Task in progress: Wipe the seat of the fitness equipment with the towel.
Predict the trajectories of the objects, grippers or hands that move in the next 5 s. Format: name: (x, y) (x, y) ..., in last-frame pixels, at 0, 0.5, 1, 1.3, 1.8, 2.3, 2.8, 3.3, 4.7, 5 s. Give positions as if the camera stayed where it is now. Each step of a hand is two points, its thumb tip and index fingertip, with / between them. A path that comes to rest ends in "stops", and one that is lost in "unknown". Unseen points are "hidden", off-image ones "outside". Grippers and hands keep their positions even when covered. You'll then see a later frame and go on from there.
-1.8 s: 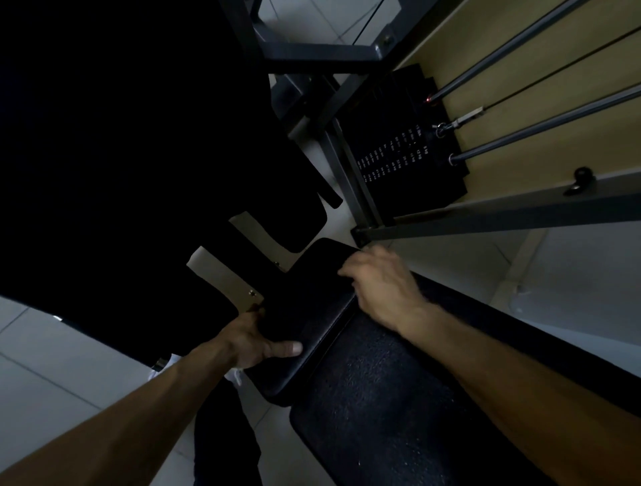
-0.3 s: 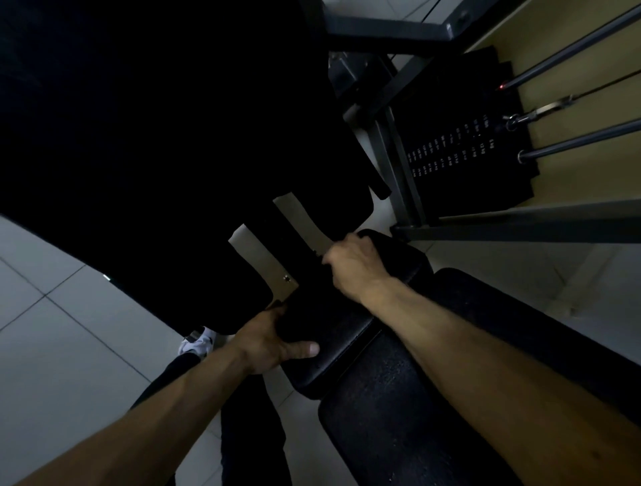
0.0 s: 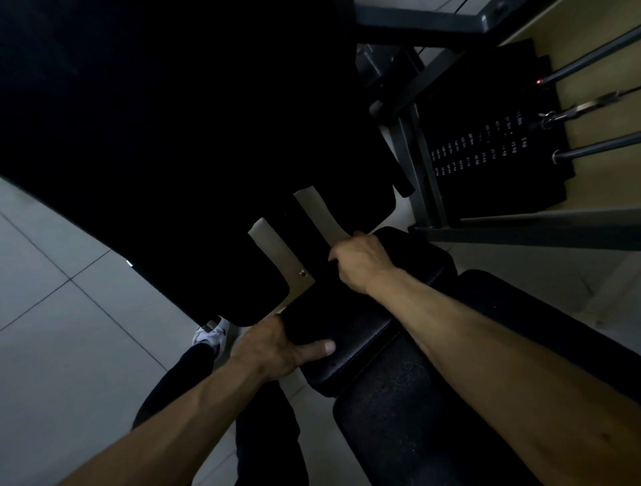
small black towel: (339, 265) (329, 277) (345, 270) (296, 324) (310, 364) (330, 361) (352, 348) (427, 288) (252, 353) (266, 369)
left hand: (333, 344)/(306, 332) (334, 345)/(309, 341) (296, 360)/(295, 347) (281, 354)/(293, 352) (287, 336)/(298, 344) (305, 347)/(304, 353) (307, 355)/(302, 329) (340, 322)/(346, 305) (251, 320)/(276, 313) (271, 339)/(284, 340)
right hand: (344, 267)/(332, 257) (336, 278)/(319, 272) (340, 276)/(325, 273) (309, 335)/(288, 334) (337, 355)/(313, 359) (356, 370)/(331, 379) (391, 362)/(365, 361) (441, 306)/(415, 307) (249, 355)/(238, 304) (344, 376)/(352, 296)

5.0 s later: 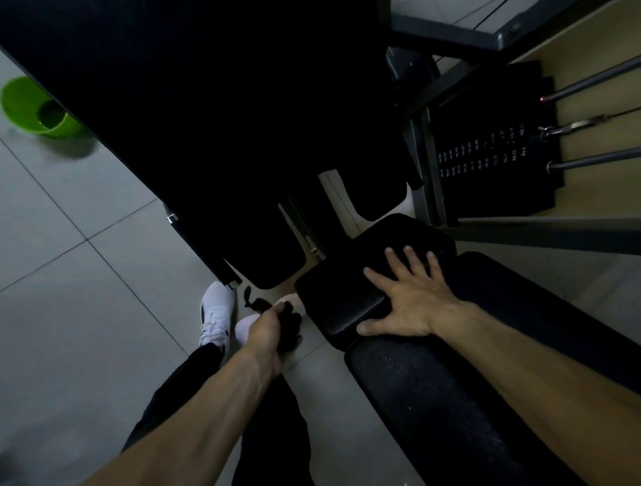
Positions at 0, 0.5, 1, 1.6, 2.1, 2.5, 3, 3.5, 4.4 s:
small black towel: (283, 323) (333, 354) (336, 359) (416, 234) (408, 215) (438, 233) (458, 245) (420, 218) (430, 237)
left hand: (289, 297)/(300, 301) (334, 328)/(342, 339) (331, 340)/(336, 339) (413, 227)/(411, 238) (426, 253)/(386, 232) (425, 254)/(386, 231) (427, 253)/(387, 232) (383, 254)/(370, 237) (311, 302)/(323, 288)
right hand: (357, 326)/(366, 264) (347, 323)/(361, 261) (347, 326)/(362, 264) (432, 218)/(419, 211) (403, 210)/(400, 213) (423, 218)/(423, 229) (434, 223)/(437, 236) (416, 223)/(410, 204) (425, 254)/(410, 235)

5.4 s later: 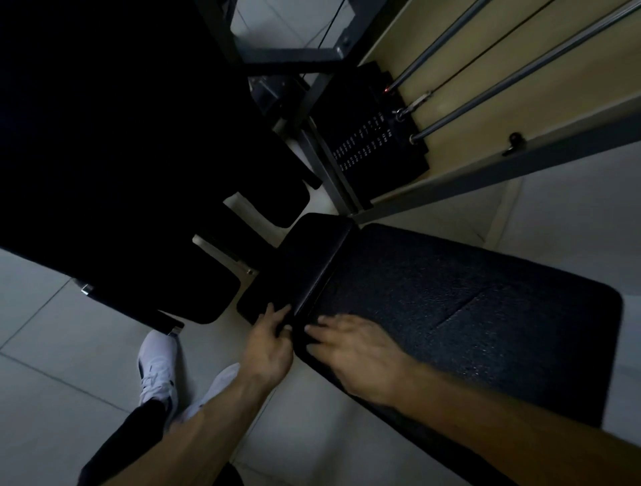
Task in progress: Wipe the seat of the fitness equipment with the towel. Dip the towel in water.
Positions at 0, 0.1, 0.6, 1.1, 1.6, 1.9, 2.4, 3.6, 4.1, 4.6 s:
small black towel: (319, 336) (346, 302) (333, 355) (385, 342) (511, 291) (469, 357) (480, 477) outside hidden hidden
left hand: (289, 327)/(292, 304) (299, 337)/(303, 311) (306, 347)/(304, 314) (326, 366)/(332, 325) (338, 369)/(330, 326) (403, 389)/(401, 340) (410, 397)/(407, 345) outside/(611, 454) unknown
right hand: (348, 375)/(322, 359) (370, 335)/(342, 321) (370, 403)/(344, 386) (418, 387)/(393, 372) (508, 340)/(479, 315) (508, 399)/(475, 375) outside/(502, 473) outside unknown

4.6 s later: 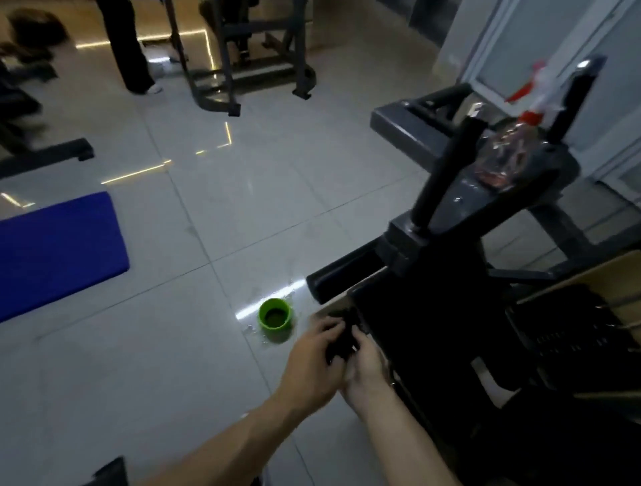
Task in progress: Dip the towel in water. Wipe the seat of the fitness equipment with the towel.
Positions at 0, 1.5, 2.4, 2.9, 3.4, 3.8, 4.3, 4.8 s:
small black towel: (343, 338) (274, 307) (272, 302) (268, 303) (267, 303) (271, 305) (276, 284) (439, 314)
left hand: (336, 360)/(351, 330) (274, 306)/(273, 298) (267, 299)/(264, 300) (266, 301)/(267, 306) (262, 295)/(265, 306) (267, 303)/(267, 305) (268, 277)/(268, 282) (435, 330)/(440, 294)
right hand: (346, 327)/(328, 326) (279, 296)/(271, 309) (277, 297)/(276, 298) (273, 294)/(274, 300) (269, 291)/(274, 301) (273, 300)/(278, 300) (280, 283)/(284, 291) (470, 314)/(460, 308)

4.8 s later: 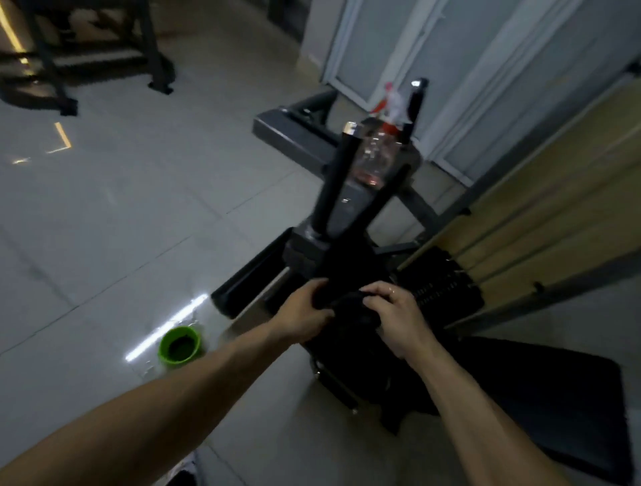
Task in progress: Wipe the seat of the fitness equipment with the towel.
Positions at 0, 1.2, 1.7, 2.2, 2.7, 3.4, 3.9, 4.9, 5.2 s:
small black towel: (349, 309) outside (621, 346) outside (612, 309) (640, 349) (640, 431) (593, 373) (583, 378)
left hand: (348, 323)/(345, 290) (622, 350)/(634, 341) (607, 333)/(578, 322) outside (624, 299)/(607, 273) outside (581, 380)/(579, 368) (541, 379)/(552, 368) (525, 373)/(526, 359)
right hand: (372, 302)/(364, 300) outside outside outside (627, 311)/outside outside (629, 438)/outside (590, 388)/(580, 369) (577, 389)/(566, 373)

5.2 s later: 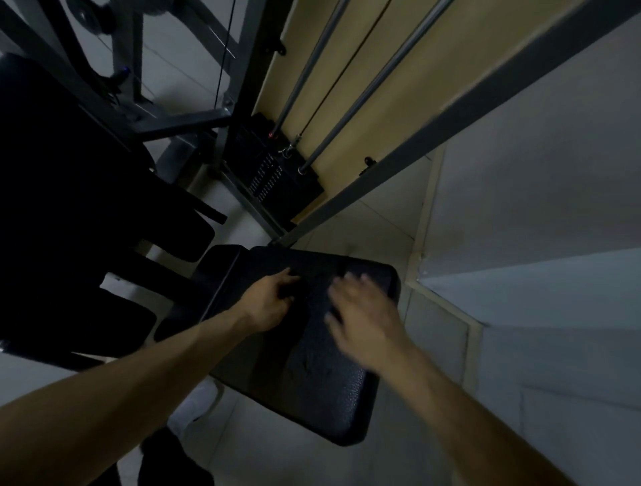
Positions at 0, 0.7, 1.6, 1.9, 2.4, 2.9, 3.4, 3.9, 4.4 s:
small black towel: (343, 301) (286, 329) (317, 275) (277, 294) (247, 308) (236, 309) (225, 304) (225, 298) (257, 245)
left hand: (286, 298)/(299, 275) (270, 323)/(273, 277) (240, 311)/(248, 280) (237, 310)/(242, 276) (221, 309)/(240, 276) (206, 305)/(223, 277) (199, 304)/(220, 283) (212, 280)/(218, 278) (239, 290)/(232, 274)
right hand: (326, 321)/(328, 294) (307, 373)/(287, 336) (297, 294)/(304, 264) (296, 333)/(277, 296) (264, 332)/(250, 296) (243, 346)/(227, 309) (230, 337)/(217, 310) (231, 343)/(222, 318) (260, 250)/(268, 245)

